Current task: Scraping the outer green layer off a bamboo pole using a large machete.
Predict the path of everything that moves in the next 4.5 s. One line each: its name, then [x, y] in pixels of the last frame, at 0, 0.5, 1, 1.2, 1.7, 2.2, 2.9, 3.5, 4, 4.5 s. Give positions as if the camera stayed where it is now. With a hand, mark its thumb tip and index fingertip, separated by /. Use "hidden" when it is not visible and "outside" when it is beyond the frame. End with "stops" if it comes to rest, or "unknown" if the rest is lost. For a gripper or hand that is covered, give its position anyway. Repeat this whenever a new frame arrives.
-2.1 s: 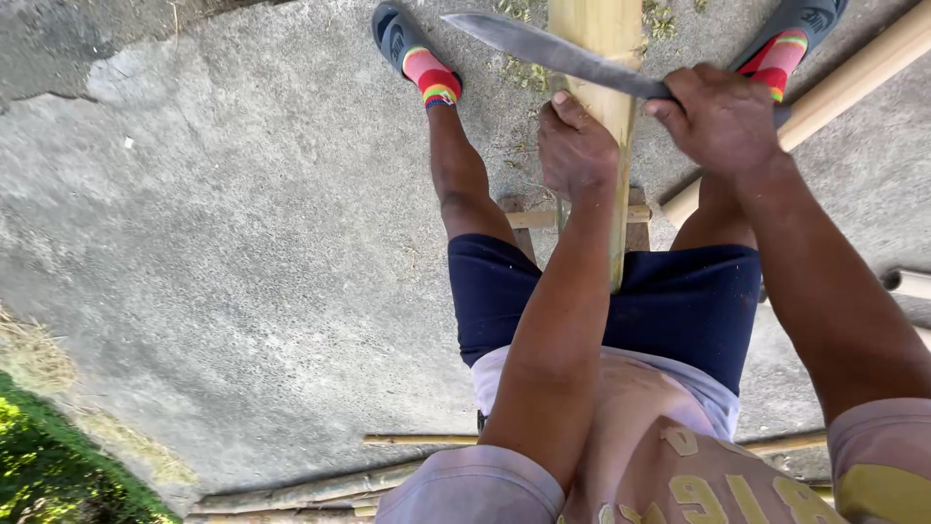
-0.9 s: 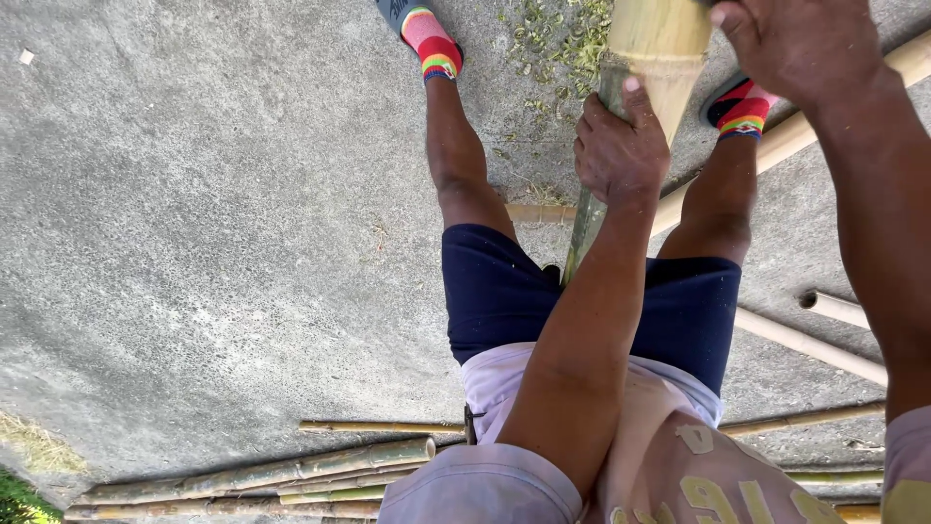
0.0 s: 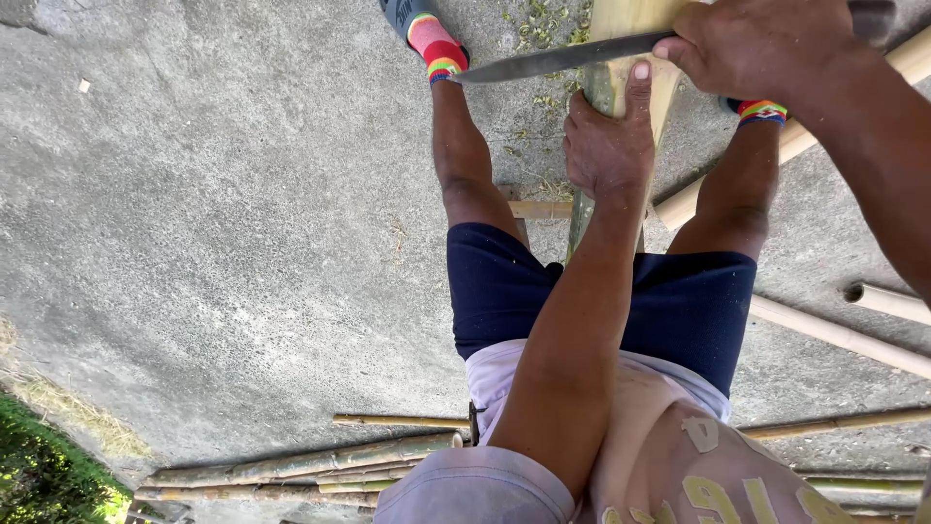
machete: [662, 42] [650, 53] [640, 62] [638, 57] [633, 46] [637, 76] [643, 118] [651, 122] [650, 112] [634, 147]
left hand: [646, 70]/[578, 96] [642, 68]/[577, 94] [636, 69]/[574, 97] [637, 71]/[581, 99] [634, 62]/[580, 96] [633, 62]/[578, 93] [576, 160]/[557, 141] [599, 120]/[559, 101] [601, 122]/[556, 109] [590, 142]/[544, 135]

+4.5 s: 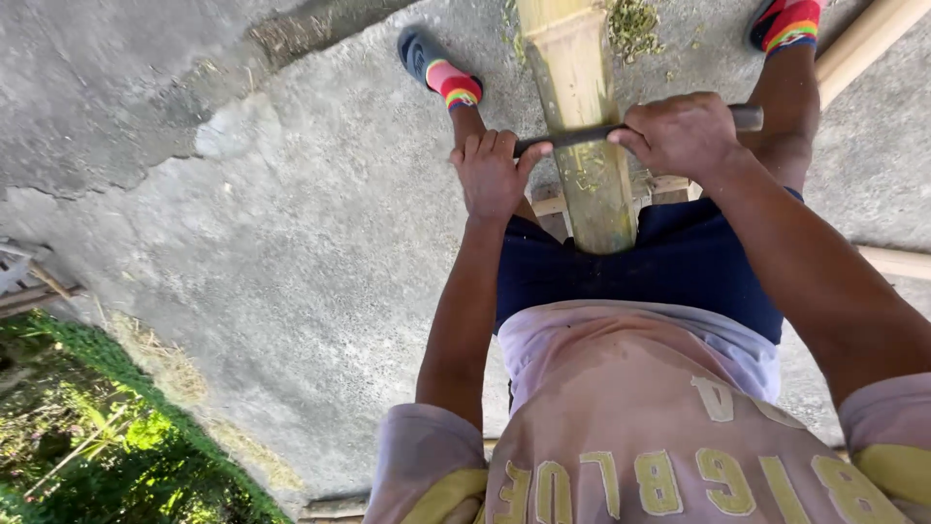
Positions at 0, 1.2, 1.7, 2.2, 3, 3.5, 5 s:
machete: [596, 134] [586, 106] [582, 68] [586, 72] [608, 154] [600, 163] [616, 225]
thick partly scraped bamboo pole: [572, 73] [572, 73] [572, 73] [572, 73] [572, 73] [572, 73] [549, 97]
left hand: [549, 141]/[512, 143] [541, 127]/[503, 130] [534, 88]/[496, 91] [543, 92]/[502, 92] [566, 158]/[531, 160] [555, 165]/[521, 164] [604, 139]/[521, 140]
right hand: [609, 126]/[646, 129] [601, 120]/[639, 122] [595, 78]/[642, 86] [608, 82]/[648, 91] [622, 150]/[657, 161] [616, 154]/[647, 161] [577, 150]/[560, 158]

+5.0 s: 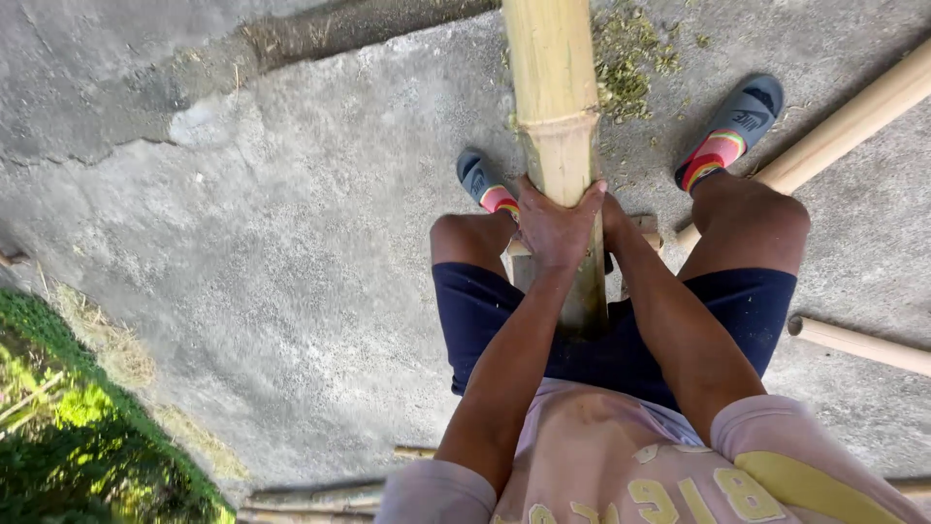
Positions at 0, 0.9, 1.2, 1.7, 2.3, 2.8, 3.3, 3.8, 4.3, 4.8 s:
machete: [608, 262] [670, 122] [604, 141] [582, 146] [606, 117] [590, 132] [592, 137] [597, 115] [590, 126] [590, 153]
thick partly scraped bamboo pole: [560, 138] [539, 154] [546, 149] [548, 140] [558, 131] [550, 140] stops
left hand: [608, 187]/[529, 175] [565, 176]/[537, 161] [594, 170]/[547, 167] [574, 153]/[548, 160] [555, 159]/[539, 163] [554, 164]/[543, 165] stops
right hand: [580, 185]/[563, 190] [640, 166]/[651, 187] [622, 165]/[649, 157] [605, 152]/[645, 152] [609, 155]/[647, 163] [608, 148]/[647, 158] [613, 140]/[656, 152] [622, 139]/[659, 145] [604, 152]/[644, 165] [608, 162]/[648, 170]

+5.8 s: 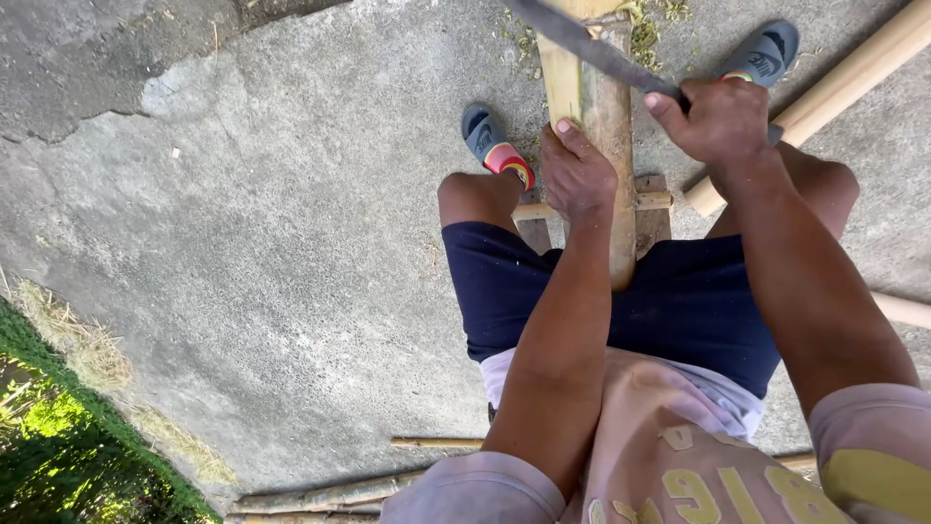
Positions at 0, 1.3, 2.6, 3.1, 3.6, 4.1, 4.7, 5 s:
machete: [628, 73] [602, 131] [619, 95] [599, 112] [635, 74] [630, 73] [632, 91] [641, 97]
right hand: [639, 117]/[682, 128] [629, 134]/[666, 145] [631, 121]/[663, 140] [626, 133]/[652, 152] [637, 122]/[660, 145] [637, 126]/[651, 155] [641, 143]/[650, 170] [644, 140]/[659, 166]

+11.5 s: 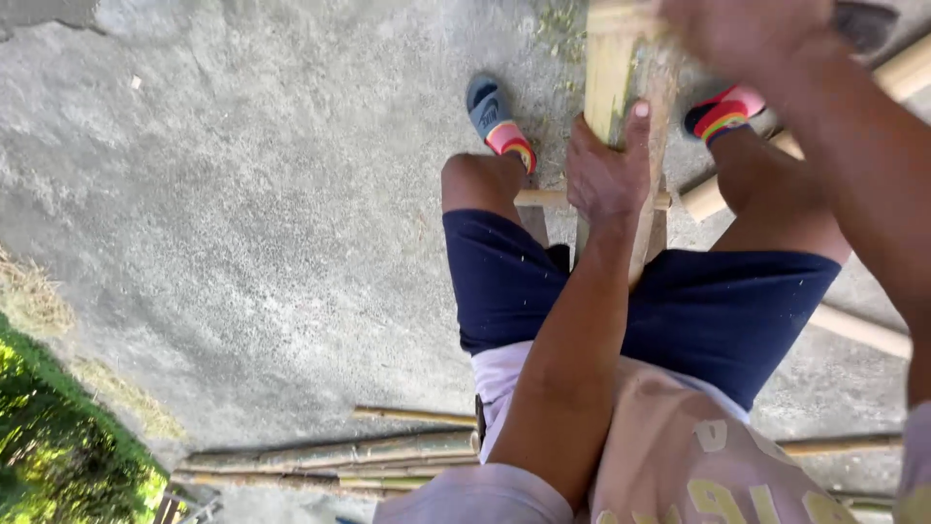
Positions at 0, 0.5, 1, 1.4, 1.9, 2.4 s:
right hand: [655, 20]/[692, 23] [638, 11]/[675, 5] [648, 22]/[681, 13] [651, 27]/[692, 10] [683, 1]/[710, 9] unknown

